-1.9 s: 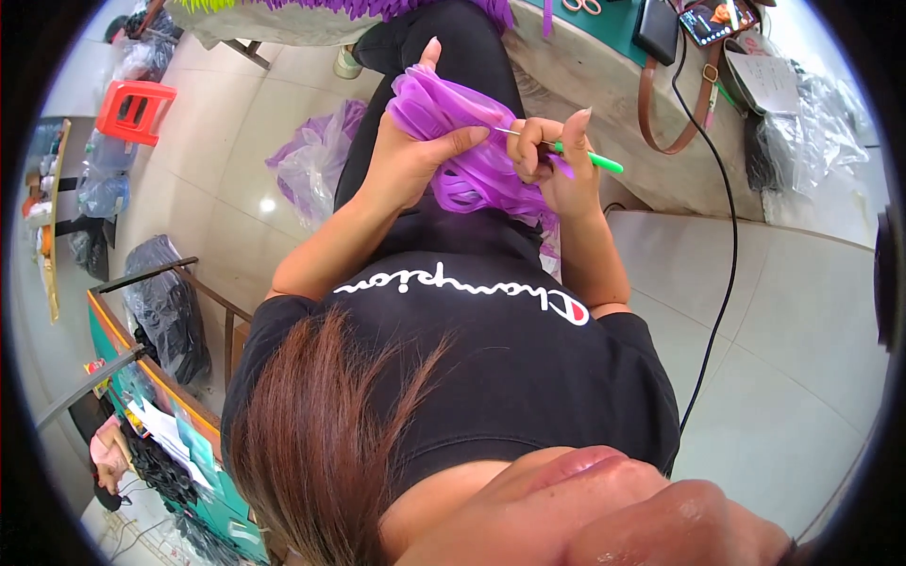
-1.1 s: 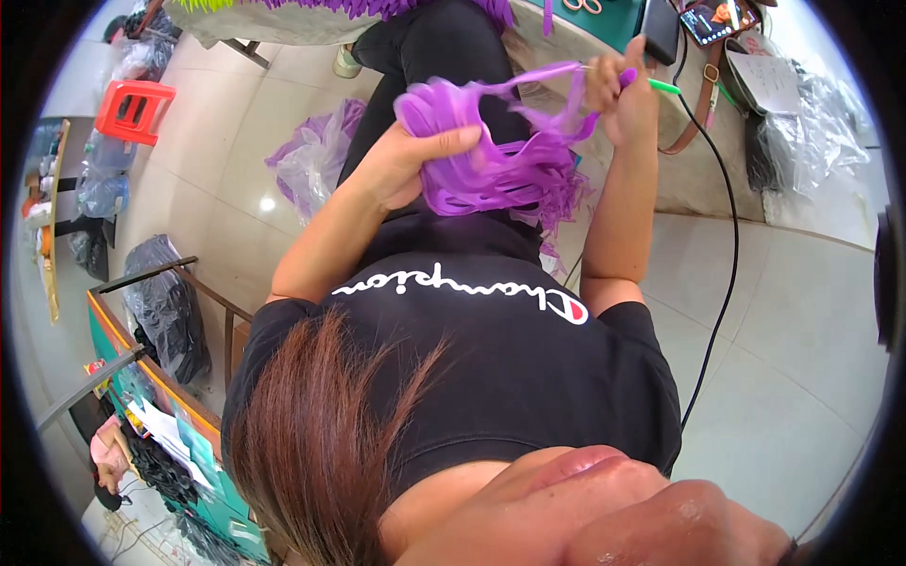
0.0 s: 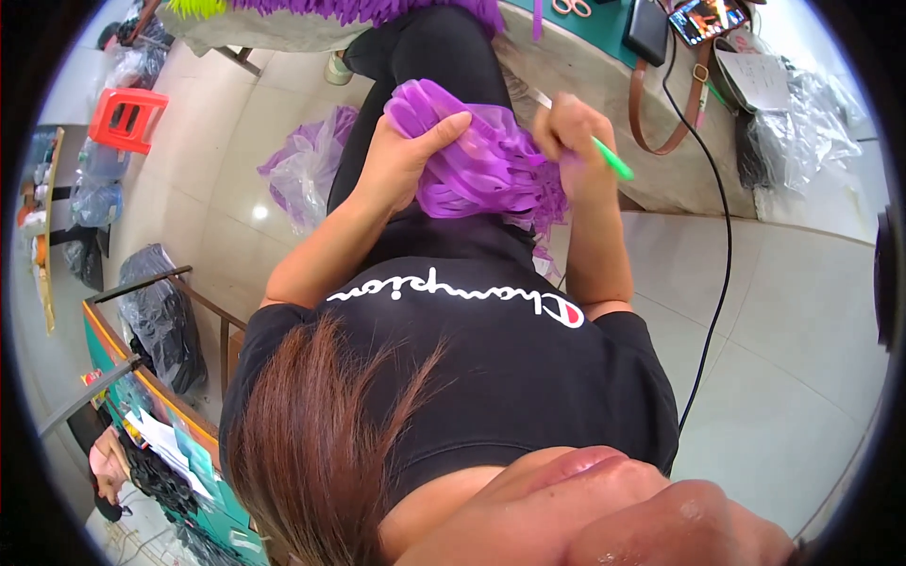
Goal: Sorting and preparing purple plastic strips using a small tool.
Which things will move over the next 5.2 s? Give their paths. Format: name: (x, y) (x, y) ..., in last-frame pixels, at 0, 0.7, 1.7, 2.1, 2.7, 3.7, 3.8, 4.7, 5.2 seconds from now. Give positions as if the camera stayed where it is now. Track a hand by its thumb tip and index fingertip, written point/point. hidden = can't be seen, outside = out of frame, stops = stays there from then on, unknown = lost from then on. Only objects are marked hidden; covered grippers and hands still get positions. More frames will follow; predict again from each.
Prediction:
bunch of purple plastic strips: (481, 163) (509, 170) (458, 165) (501, 168) (461, 166) (468, 172) (478, 170) (459, 161) (457, 162)
small green-handled tool: (592, 141) hidden (545, 159) (640, 99) (531, 176) (516, 142) (535, 149) (565, 153) (559, 156)
left hand: (469, 124)/(464, 108) (432, 109)/(432, 86) (469, 144)/(437, 69) (472, 220)/(483, 205) (460, 110)/(462, 116) (472, 138)/(467, 100) (465, 135)/(467, 85) (471, 138)/(429, 59) (472, 138)/(432, 61)
right hand: (561, 124)/(560, 152) (767, 222)/(735, 215) (539, 118)/(524, 172) (648, 61)/(613, 88) (498, 163)/(509, 169) (476, 137)/(489, 137) (492, 139)/(505, 148) (559, 109)/(548, 155) (548, 114)/(535, 158)

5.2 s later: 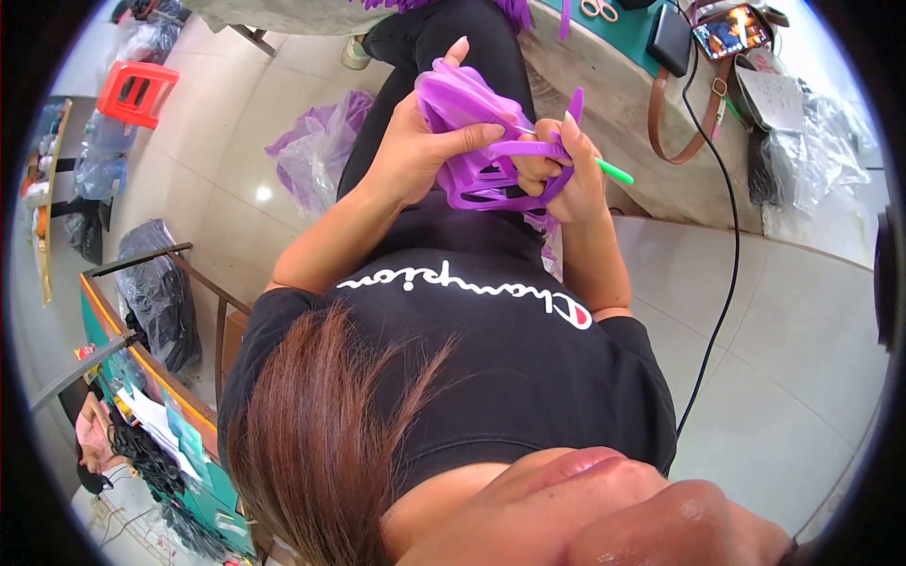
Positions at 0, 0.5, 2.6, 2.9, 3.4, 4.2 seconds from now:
bunch of purple plastic strips: (481, 153) (481, 153) (505, 161) (489, 147) (525, 163) (483, 156)
small green-handled tool: (583, 156) (580, 161) (628, 143) (545, 134) (672, 184) (583, 153)
left hand: (499, 130)/(462, 49) (501, 131)/(468, 52) (493, 118)/(493, 115) (506, 151)/(495, 106) (477, 125)/(474, 68) (498, 142)/(455, 53)
right hand: (576, 113)/(559, 156) (567, 120)/(554, 160) (616, 100)/(580, 126) (510, 100)/(511, 113) (671, 127)/(637, 146) (581, 108)/(568, 163)

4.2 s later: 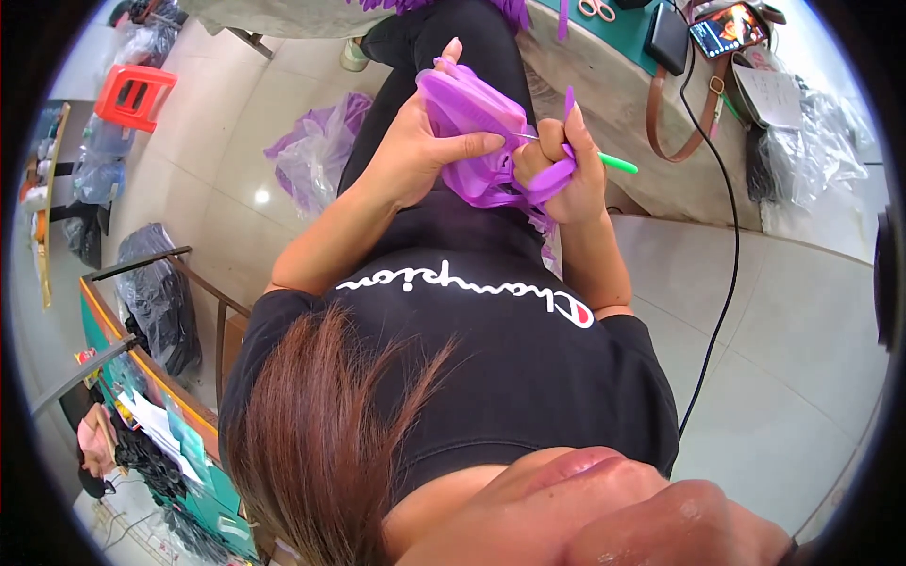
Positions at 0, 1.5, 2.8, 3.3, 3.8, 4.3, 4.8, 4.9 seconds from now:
bunch of purple plastic strips: (484, 156) (483, 157) (529, 155) (486, 160) (484, 161) (532, 170) (490, 169) (487, 169)
small green-handled tool: (583, 153) (549, 185) (741, 217) (579, 157) (571, 162) (663, 109) (558, 184) (553, 187)
left hand: (499, 142)/(455, 53) (496, 113)/(488, 123) (455, 102)/(447, 57) (494, 148)/(451, 48) (495, 146)/(449, 48) (486, 203)/(500, 190) (501, 120)/(489, 123) (500, 120)/(488, 124)
right hand: (581, 108)/(568, 163) (517, 155)/(525, 173) (769, 176)/(727, 202) (589, 111)/(568, 172) (570, 117)/(547, 173) (666, 74)/(643, 99) (519, 163)/(536, 177) (513, 163)/(533, 176)

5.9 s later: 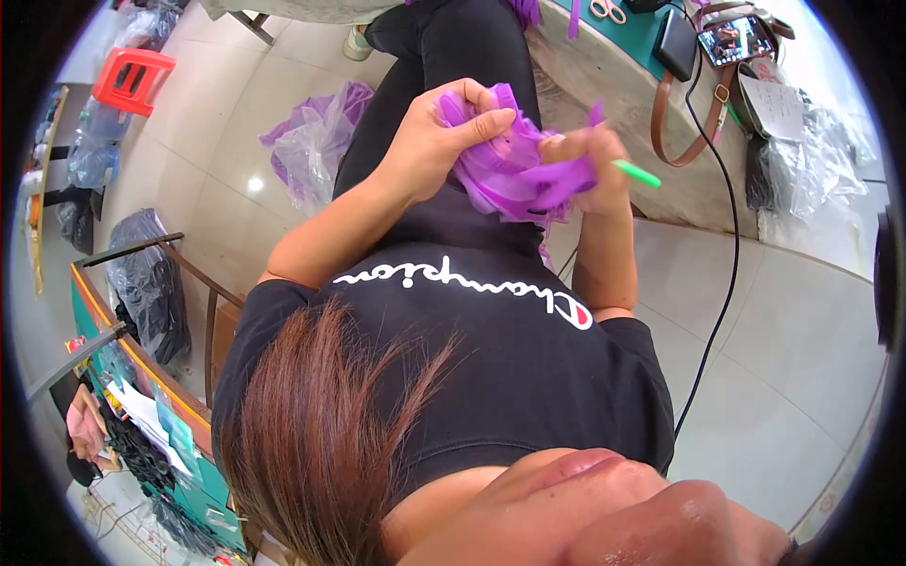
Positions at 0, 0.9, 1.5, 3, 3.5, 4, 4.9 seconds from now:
bunch of purple plastic strips: (507, 167) (523, 153) (554, 149) (505, 157) (501, 158) (533, 178) (495, 159)
small green-handled tool: (609, 161) (615, 144) (700, 167) (600, 123) (584, 134) (634, 89) (564, 178)
left hand: (507, 116)/(499, 117) (492, 117)/(493, 99) (437, 71)/(469, 83) (498, 131)/(503, 117) (498, 130)/(505, 115) (485, 239)/(501, 225) (502, 116)/(503, 115)
right hand: (577, 127)/(553, 162) (620, 86)/(583, 121) (713, 115)/(689, 153) (604, 79)/(585, 137) (586, 89)/(567, 149) (642, 58)/(607, 74) (552, 147)/(539, 169)

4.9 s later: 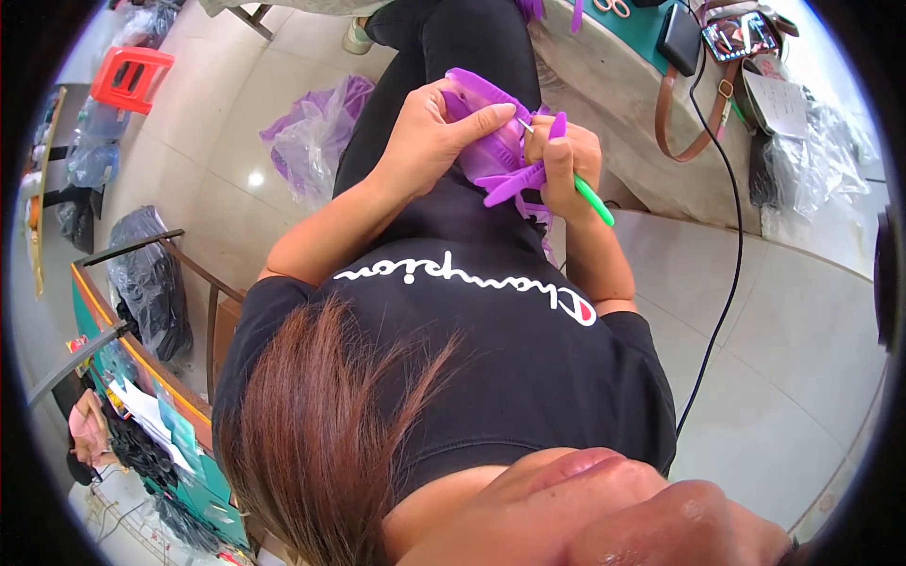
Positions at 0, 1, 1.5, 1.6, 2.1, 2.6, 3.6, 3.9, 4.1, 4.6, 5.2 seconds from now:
bunch of purple plastic strips: (498, 153) (512, 146) (588, 158) (572, 158) (523, 131) (523, 131) (518, 151) (511, 154) (500, 152) (528, 157) (522, 141)
small green-handled tool: (569, 173) (561, 131) (733, 241) (716, 225) (596, 147) (594, 147) (578, 188) (563, 192) (554, 177) (588, 117) (570, 121)
left hand: (506, 109)/(507, 108) (507, 125)/(509, 98) (459, 78)/(451, 44) (477, 95)/(460, 45) (511, 133)/(475, 42) (513, 131)/(476, 39) (510, 109)/(506, 100) (515, 112)/(507, 103) (511, 114)/(501, 105) (511, 139)/(518, 105) (524, 140)/(526, 107)
right hand: (558, 141)/(543, 164) (548, 88)/(535, 132) (763, 211)/(716, 222) (735, 185)/(686, 207) (603, 108)/(585, 166) (602, 103)/(577, 164) (576, 177)/(556, 175) (520, 171)/(534, 174) (510, 155)/(522, 167) (601, 75)/(563, 127) (563, 80)/(523, 93)

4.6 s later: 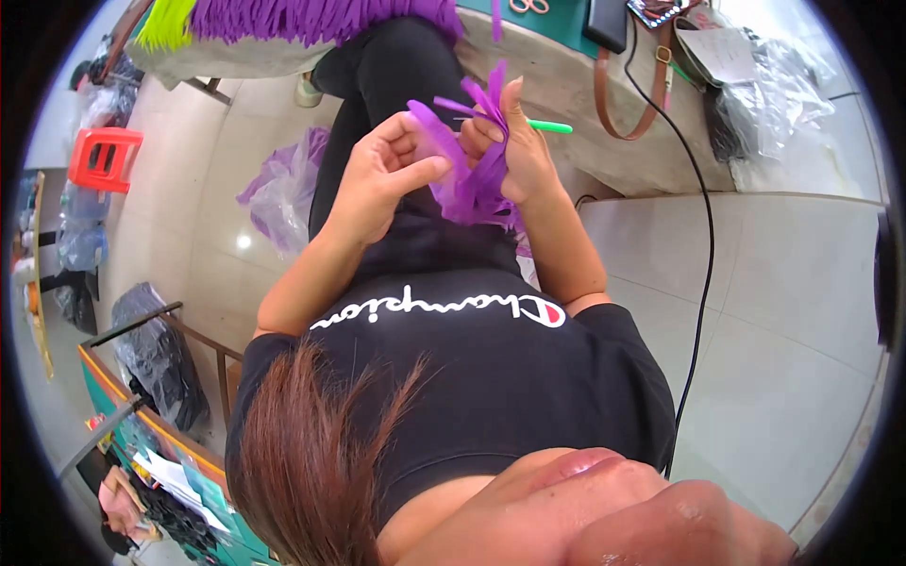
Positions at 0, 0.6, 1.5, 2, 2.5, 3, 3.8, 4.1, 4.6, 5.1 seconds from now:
bunch of purple plastic strips: (470, 177) (460, 163) (530, 174) (534, 173) (435, 151) (426, 152) (482, 142) (451, 161) (628, 86) (418, 157)
small green-handled tool: (521, 123) (503, 132) (647, 165) (699, 150) (451, 36) (523, 193) (630, 116) (552, 98) (693, 192) (571, 177)
left hand: (447, 165)/(448, 131) (461, 162)/(456, 130) (333, 113)/(331, 101) (318, 135)/(319, 115) (444, 113)/(453, 106) (279, 83)/(306, 73) (281, 106)/(252, 87) (485, 174)/(488, 118) unknown
right hand: (524, 79)/(500, 139) (484, 96)/(455, 116) (658, 116)/(623, 144) (723, 110)/(689, 146) (389, 10)/(392, 43) (504, 169)/(504, 169) (597, 76)/(586, 71) (480, 66)/(478, 51) (657, 153)/(645, 86) (552, 169)/(551, 161)

